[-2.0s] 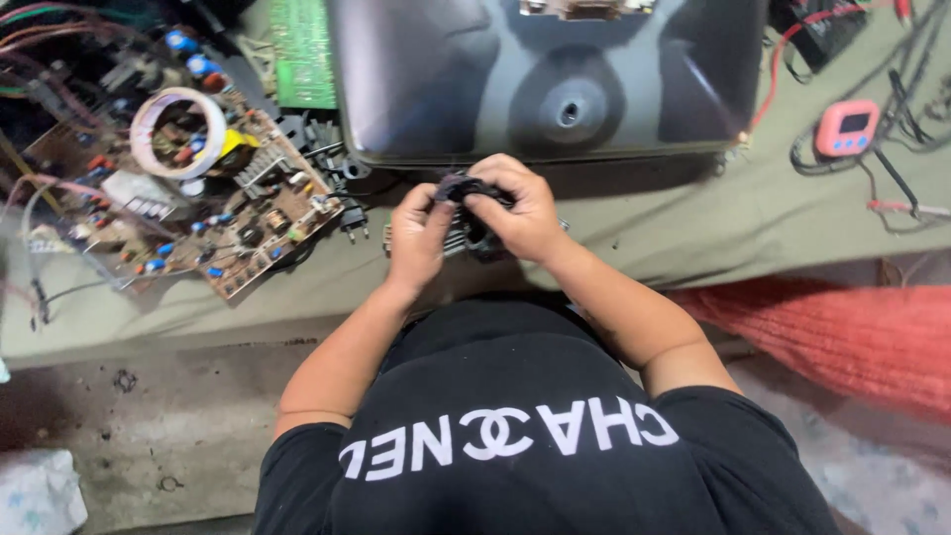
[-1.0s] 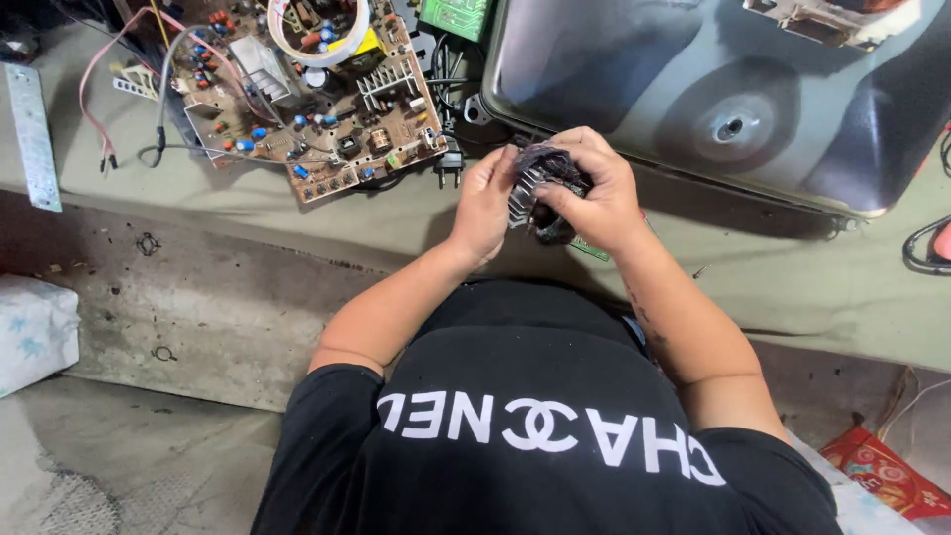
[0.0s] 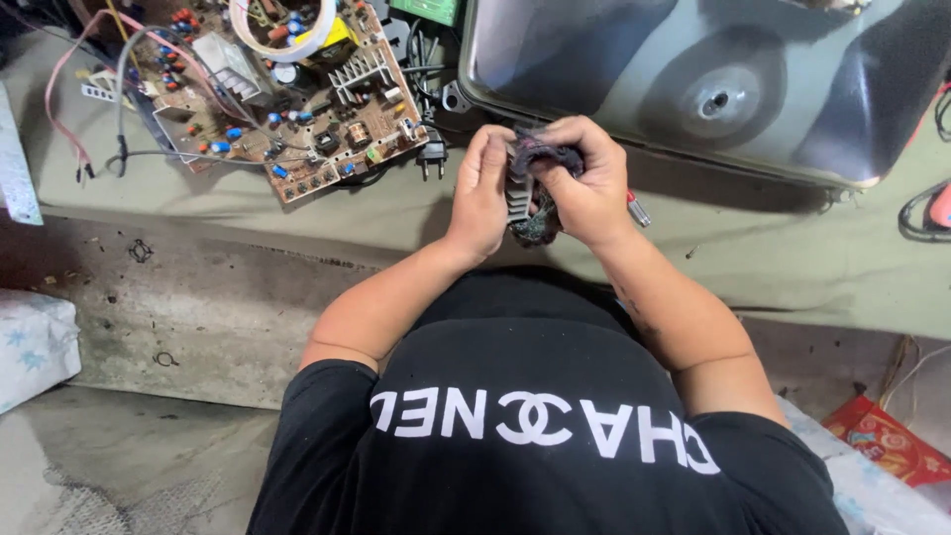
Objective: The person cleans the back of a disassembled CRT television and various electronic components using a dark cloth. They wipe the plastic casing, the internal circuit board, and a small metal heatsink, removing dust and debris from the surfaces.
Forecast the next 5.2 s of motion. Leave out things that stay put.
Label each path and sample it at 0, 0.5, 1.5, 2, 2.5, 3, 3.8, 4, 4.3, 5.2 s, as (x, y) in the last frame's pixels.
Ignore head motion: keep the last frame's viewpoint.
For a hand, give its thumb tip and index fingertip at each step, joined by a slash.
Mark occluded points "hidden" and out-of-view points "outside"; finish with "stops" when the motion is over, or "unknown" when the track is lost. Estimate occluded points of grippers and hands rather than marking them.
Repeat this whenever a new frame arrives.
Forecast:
dark frayed cloth: (542, 178) (526, 207) (537, 200) (521, 198) (509, 214) (552, 191) (548, 171) (509, 173) (524, 185) (522, 190)
small finned metal heatsink: (519, 187) (513, 156) (517, 160) (504, 147) (489, 146) (446, 137) (468, 145) (486, 151) (487, 146) (498, 164)
left hand: (495, 136)/(516, 140) (484, 130)/(505, 129) (498, 140)/(511, 124) (481, 129)/(497, 114) (465, 118)/(482, 99) (439, 113)/(456, 102) (443, 115)/(469, 91) (467, 126)/(495, 99) (473, 124)/(499, 106) (481, 136)/(503, 122)
right hand: (530, 157)/(543, 144) (523, 179)/(528, 168) (538, 176)/(539, 164) (523, 183)/(517, 170) (509, 202)/(501, 191) (564, 156)/(561, 148) (536, 168)/(540, 137) (507, 179)/(504, 148) (528, 182)/(519, 156) (524, 187)/(518, 166)

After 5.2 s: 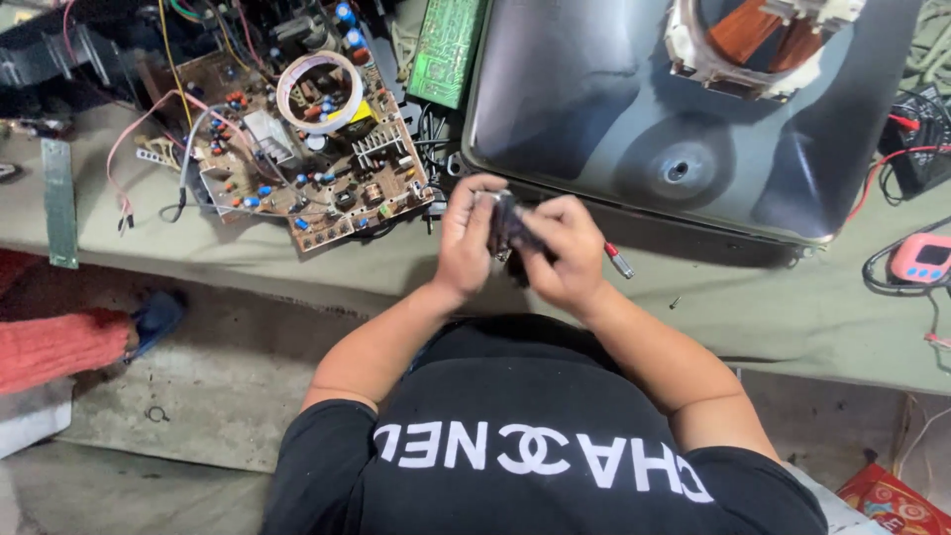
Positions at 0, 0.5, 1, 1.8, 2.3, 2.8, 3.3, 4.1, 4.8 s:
dark frayed cloth: (516, 238) (532, 229) (501, 263) (547, 241) (565, 220) (559, 215) (543, 222) (560, 210) (553, 206)
small finned metal heatsink: (495, 217) (509, 221) (493, 213) (489, 217) (438, 180) (469, 170) (495, 193) (491, 189) (504, 201)
left hand: (480, 193)/(499, 183) (497, 198)/(515, 190) (481, 186)/(498, 180) (482, 199)/(483, 177) (414, 157)/(449, 154) (468, 167)/(458, 156) (476, 172)/(475, 171) (509, 198)/(508, 180) (518, 204)/(520, 209)
right hand: (517, 236)/(511, 218) (528, 229)/(524, 212) (501, 257)/(495, 243) (551, 232)/(548, 222) (579, 217)/(584, 198) (564, 209)/(571, 199) (554, 207)/(555, 199) (571, 197)/(573, 171) (536, 191)/(535, 184)

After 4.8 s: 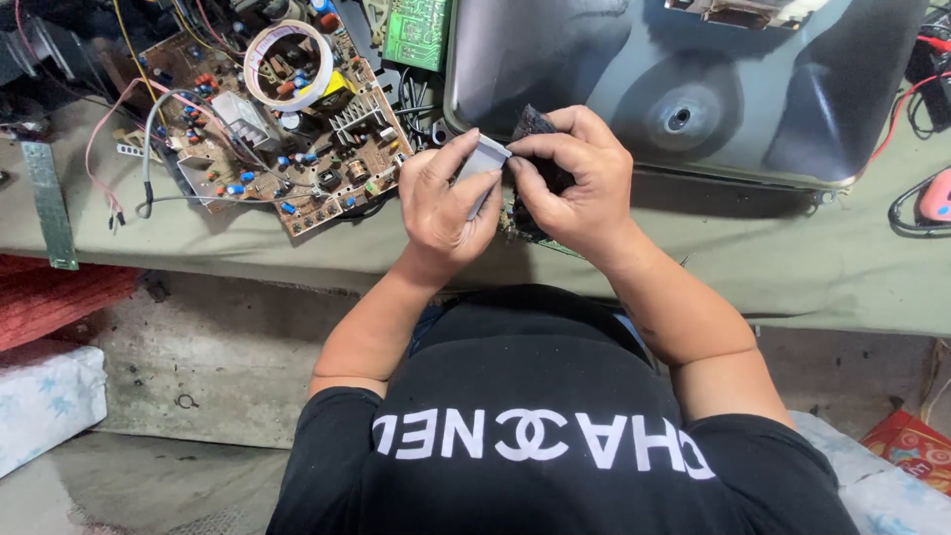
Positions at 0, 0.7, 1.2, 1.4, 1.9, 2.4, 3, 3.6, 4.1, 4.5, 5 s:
dark frayed cloth: (535, 171) (553, 200) (541, 224) (533, 220) (532, 221) (546, 194) (563, 188) (544, 67) (535, 66) (510, 53) (503, 71)
small finned metal heatsink: (481, 169) (491, 187) (496, 188) (502, 180) (509, 176) (506, 190) (443, 146) (284, 113) (116, 158) (228, 122) (448, 168)
left hand: (497, 171)/(498, 177) (498, 184)/(497, 174) (504, 191)/(505, 192) (507, 197)/(510, 197) (507, 196)/(518, 186) (514, 186)/(511, 153) (463, 154)/(438, 122) (253, 125)/(302, 97) (133, 173)/(87, 165) (238, 140)/(197, 125) (452, 180)/(436, 152)
right hand: (516, 156)/(513, 148) (527, 164)/(532, 153) (513, 178)/(517, 165) (518, 171)/(522, 158) (520, 169)/(515, 153) (536, 165)/(519, 143) (575, 149)/(558, 134) (509, 108)/(509, 21) (495, 110)/(500, 20) (463, 87)/outside (478, 85)/(465, 43)

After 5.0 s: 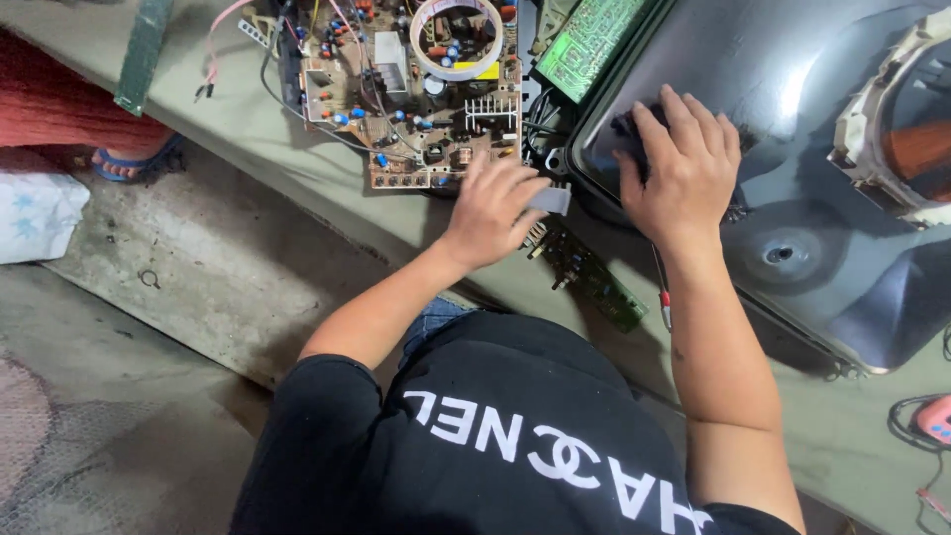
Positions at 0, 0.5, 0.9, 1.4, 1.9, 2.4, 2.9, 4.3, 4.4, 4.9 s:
dark frayed cloth: (657, 149) (659, 144) (688, 149) (630, 224) (701, 81) (671, 138) outside (740, 32) (721, 68) (715, 119)
small finned metal heatsink: (547, 199) (585, 223) (579, 222) (574, 219) stops
left hand: (547, 213)/(549, 183) (569, 228)/(577, 210) (581, 241)/(593, 214) (604, 211)/(623, 164) (714, 92)/(756, 15) (670, 160)/(718, 102) outside (774, 40)/outside (743, 77)/(768, 26) (726, 127)/(750, 93)
right hand: (624, 148)/(639, 109) (624, 144)/(641, 108) (674, 152)/(687, 130) (679, 222)/(687, 208) (768, 205)/(781, 200) (768, 205)/(776, 200) (772, 203)/(778, 197) (770, 218)/(778, 213) (772, 220)/(780, 215) (764, 234)/(774, 227)

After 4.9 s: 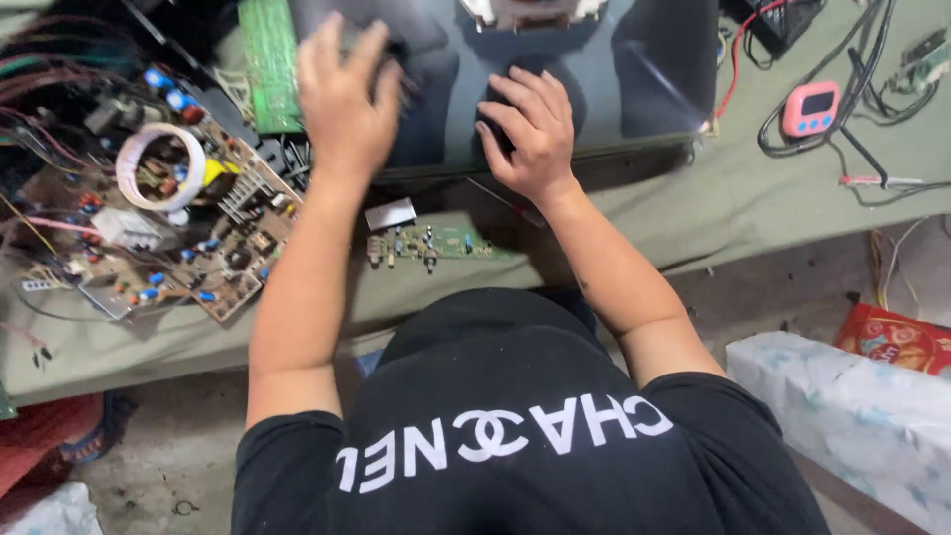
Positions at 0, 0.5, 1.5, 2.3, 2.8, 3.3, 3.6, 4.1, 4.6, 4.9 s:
dark frayed cloth: (379, 67) (440, 195) (367, 88) (391, 97) (403, 97) (390, 86) (397, 94) (390, 96) (390, 94) (379, 95)
left hand: (391, 65)/(381, 28) (446, 238)/(394, 155) (151, 302)/(108, 305) (74, 316)/(29, 316) (113, 312)/(75, 316) (98, 309)/(79, 299) (110, 309)/(78, 300) (113, 311)/(81, 300) (149, 314)/(104, 309) (107, 316)/(65, 306)
right hand: (482, 118)/(483, 108) (428, 219)/(435, 175) (363, 93)/(365, 54) (381, 114)/(394, 50) (390, 117)/(422, 31) (398, 94)/(415, 28) (413, 91)/(405, 91) (394, 98)/(397, 90) (389, 94)/(398, 90) (376, 109)/(385, 96)

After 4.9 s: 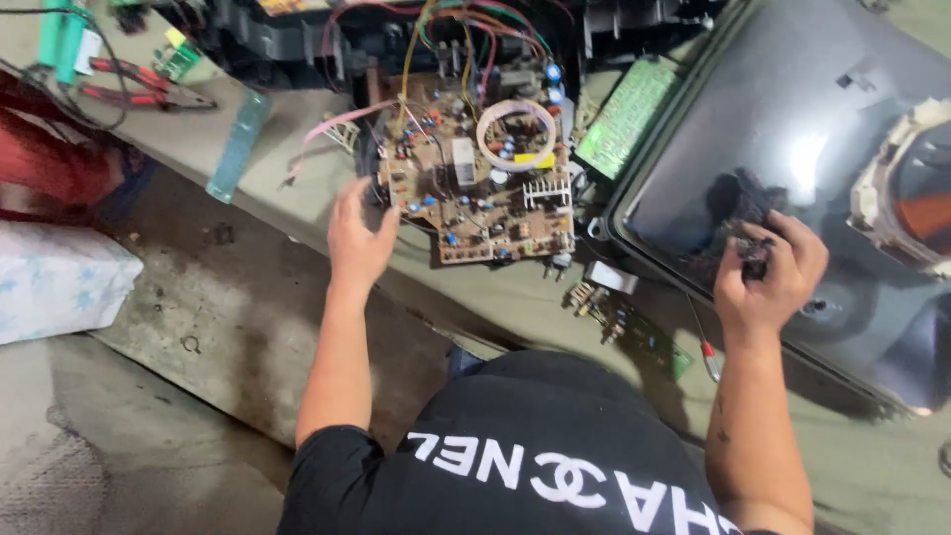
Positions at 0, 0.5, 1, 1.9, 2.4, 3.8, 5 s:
dark frayed cloth: (747, 227) (578, 292) (576, 305) (580, 290) (595, 284) (568, 290) (609, 270)
large brown circuit board: (478, 171) (479, 176) (479, 177) (481, 164) (483, 153) (467, 153) (469, 174)
left hand: (393, 208)/(370, 179) (386, 188)/(357, 169) (384, 214)/(349, 193) (393, 211)/(377, 159) (404, 184)/(392, 161) (385, 178)/(368, 154) (381, 202)/(369, 170)
right hand: (739, 235)/(747, 229) (567, 270)/(587, 230) (585, 255)/(592, 227) (591, 239)/(591, 212) (591, 237)/(593, 205) (557, 255)/(563, 220) (606, 237)/(602, 205)

